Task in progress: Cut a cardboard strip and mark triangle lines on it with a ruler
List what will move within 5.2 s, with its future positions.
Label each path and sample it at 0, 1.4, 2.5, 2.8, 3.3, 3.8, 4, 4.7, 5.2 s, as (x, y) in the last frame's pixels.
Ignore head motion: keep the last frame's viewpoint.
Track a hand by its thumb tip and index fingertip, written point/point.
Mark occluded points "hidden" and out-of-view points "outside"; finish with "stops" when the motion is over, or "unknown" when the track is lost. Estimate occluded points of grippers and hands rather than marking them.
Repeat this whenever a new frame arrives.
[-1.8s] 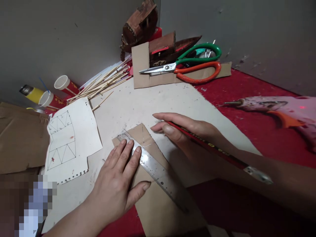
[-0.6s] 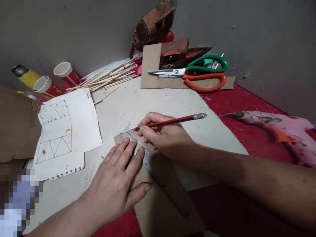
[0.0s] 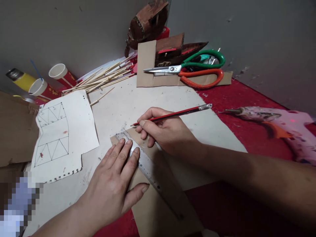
red and black pencil: (171, 115) (165, 118) (166, 117) (166, 117) (158, 121) (156, 122) (156, 123) (159, 123) (173, 113)
right hand: (138, 124)/(139, 124) (139, 128)/(140, 129) (138, 127)/(140, 129) (139, 126)/(141, 128) (136, 128)/(135, 132) (136, 130)/(134, 133) (136, 130)/(136, 134) (145, 141)/(153, 146) (149, 138)/(154, 142)

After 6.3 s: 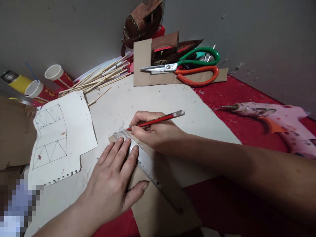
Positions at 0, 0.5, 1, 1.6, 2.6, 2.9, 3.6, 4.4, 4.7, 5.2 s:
red and black pencil: (155, 121) (154, 122) (153, 123) (175, 119) (167, 122) (166, 122) (168, 114) (167, 117) (165, 117) (166, 120)
clear plastic ruler: (148, 169) (148, 168) (148, 168) (148, 170) (135, 183) (129, 178) (108, 183) (110, 179) stops
left hand: (142, 179)/(137, 148) (142, 180)/(138, 149) (142, 180)/(138, 149) (141, 179)/(137, 151) (121, 177)/(123, 153) (117, 183)/(122, 164) (95, 202)/(100, 202) (104, 198)/(110, 195) (99, 190)/(100, 177) (115, 165)/(111, 146)
right hand: (134, 129)/(133, 132) (134, 130)/(133, 133) (134, 130)/(133, 133) (141, 126)/(138, 129) (139, 114)/(131, 116) (139, 114)/(131, 116) (141, 107)/(135, 112) (140, 110)/(134, 114) (140, 110)/(134, 114) (140, 113)/(133, 116)

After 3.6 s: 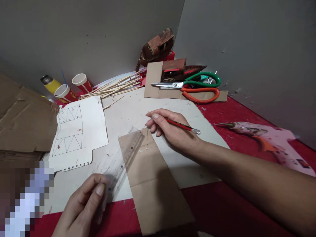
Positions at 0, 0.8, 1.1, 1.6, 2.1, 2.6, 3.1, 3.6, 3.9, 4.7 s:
clear plastic ruler: (118, 172) (119, 171) (119, 172) (119, 172) (118, 180) (122, 182) (124, 177) (126, 175) stops
left hand: (108, 184)/(109, 188) (114, 184)/(116, 185) (110, 177)/(110, 167) (123, 160)/(122, 143) (123, 167)/(122, 152) (121, 157)/(120, 153) (130, 147)/(123, 136) (126, 148)/(123, 134) (130, 151)/(133, 137) (125, 150)/(133, 137)
right hand: (151, 114)/(145, 118) (150, 117)/(145, 119) (150, 117)/(144, 119) (150, 119)/(143, 121) stops

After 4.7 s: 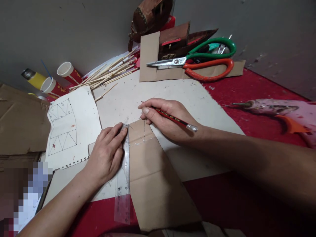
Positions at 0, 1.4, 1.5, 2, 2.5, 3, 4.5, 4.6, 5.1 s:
red and black pencil: (168, 116) (170, 118) (179, 116) (180, 116) (166, 122) (161, 123) stops
left hand: (120, 144)/(127, 130) (122, 146)/(128, 130) (122, 146)/(127, 130) (122, 146)/(128, 130) (124, 146)/(129, 130) stops
right hand: (143, 110)/(138, 114) (136, 117)/(132, 123) (140, 112)/(135, 116) (144, 111)/(138, 113) (138, 126)/(138, 129) (137, 126)/(137, 131) (137, 135)/(140, 139) stops

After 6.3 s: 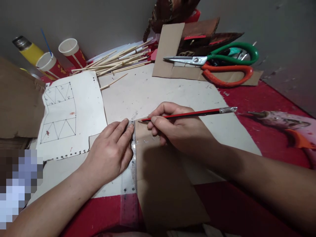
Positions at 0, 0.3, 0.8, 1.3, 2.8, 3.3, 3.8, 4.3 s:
red and black pencil: (188, 115) (184, 114) (181, 115) (181, 115) (199, 111) (192, 110) (193, 110) (189, 114)
clear plastic ruler: (129, 170) (129, 170) (130, 170) (130, 171) (128, 171) (116, 166) (151, 164) (150, 158)
left hand: (130, 143)/(133, 126) (131, 143)/(136, 126) (131, 143)/(136, 126) (132, 143)/(135, 126) (128, 174)/(124, 149) (114, 163)/(108, 167) (148, 165)/(147, 173) (123, 175)/(133, 158)
right hand: (150, 122)/(151, 123) (149, 121)/(150, 123) (148, 121)/(148, 123) (149, 121)/(149, 123) (168, 95)/(155, 99) (167, 97)/(154, 100) (164, 97)/(153, 102) (167, 100)/(156, 100)

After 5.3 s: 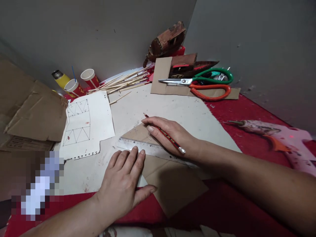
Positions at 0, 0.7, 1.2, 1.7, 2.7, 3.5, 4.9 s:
clear plastic ruler: (155, 151) (153, 161) (151, 164) (150, 166) (151, 165) stops
left hand: (154, 186)/(144, 153) (138, 188)/(140, 159) (137, 187)/(139, 157) (134, 184)/(136, 155) (134, 182)/(141, 155) (136, 183)/(141, 154) (139, 185)/(141, 154)
right hand: (148, 128)/(139, 124) (149, 127)/(141, 123) (150, 127)/(142, 123) (150, 126)/(143, 125) (149, 126)/(145, 130) (149, 126)/(144, 128) (149, 126)/(142, 123)

